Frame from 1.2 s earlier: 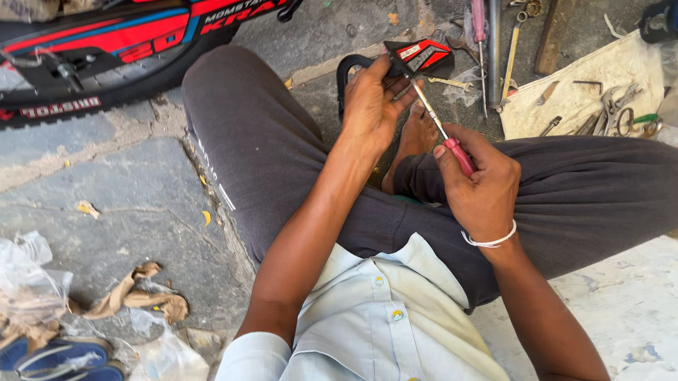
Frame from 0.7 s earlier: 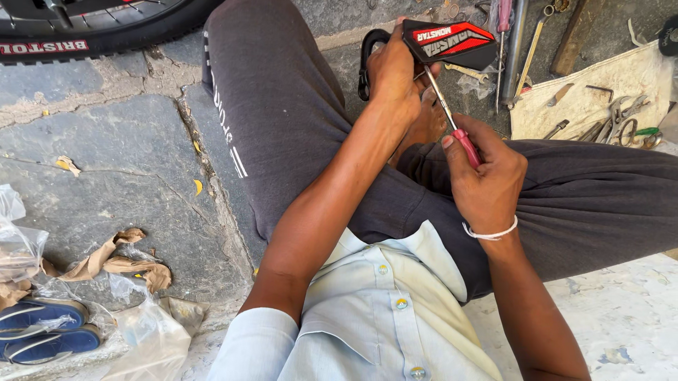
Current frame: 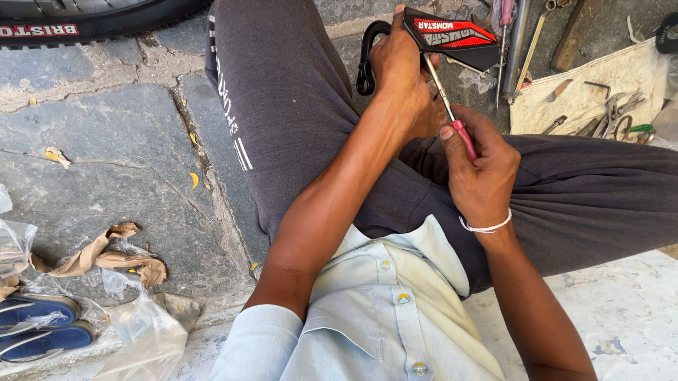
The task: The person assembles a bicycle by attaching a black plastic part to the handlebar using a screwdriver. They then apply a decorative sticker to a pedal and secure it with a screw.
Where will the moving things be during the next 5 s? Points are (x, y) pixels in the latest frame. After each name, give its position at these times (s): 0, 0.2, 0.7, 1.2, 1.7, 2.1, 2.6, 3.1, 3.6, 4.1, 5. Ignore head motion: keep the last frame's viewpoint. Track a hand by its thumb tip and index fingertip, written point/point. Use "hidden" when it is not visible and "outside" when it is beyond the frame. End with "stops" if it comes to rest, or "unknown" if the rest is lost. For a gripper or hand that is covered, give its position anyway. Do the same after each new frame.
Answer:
black and red plastic hand guard with curved bracket: (426, 34) (425, 29) (422, 41) (457, 75) (442, 75) (464, 57) (459, 72) (454, 62) (462, 61) (441, 48) (305, 57)
red-handled screwdriver: (452, 119) (452, 115) (448, 106) (437, 65) (472, 7) (512, 103) (485, 88) (471, 96) (475, 96) (540, 31) (272, 104)
left hand: (397, 8)/(418, 28) (399, 7)/(414, 29) (384, 10)/(398, 27) (447, 100)/(444, 101) (430, 127)/(433, 115) (436, 104)/(452, 81) (445, 112)/(446, 94) (430, 116)/(442, 98) (439, 120)/(445, 101) (435, 83)/(437, 71) (310, 107)/(290, 87)
right hand: (448, 130)/(455, 111) (448, 130)/(454, 112) (451, 116)/(441, 108) (430, 72)/(438, 65) (445, 23)/(453, 21) (479, 106)/(483, 94) (462, 108)/(459, 94) (465, 109)/(471, 91) (470, 108)/(473, 93) (500, 56)/(496, 63) (278, 113)/(277, 103)

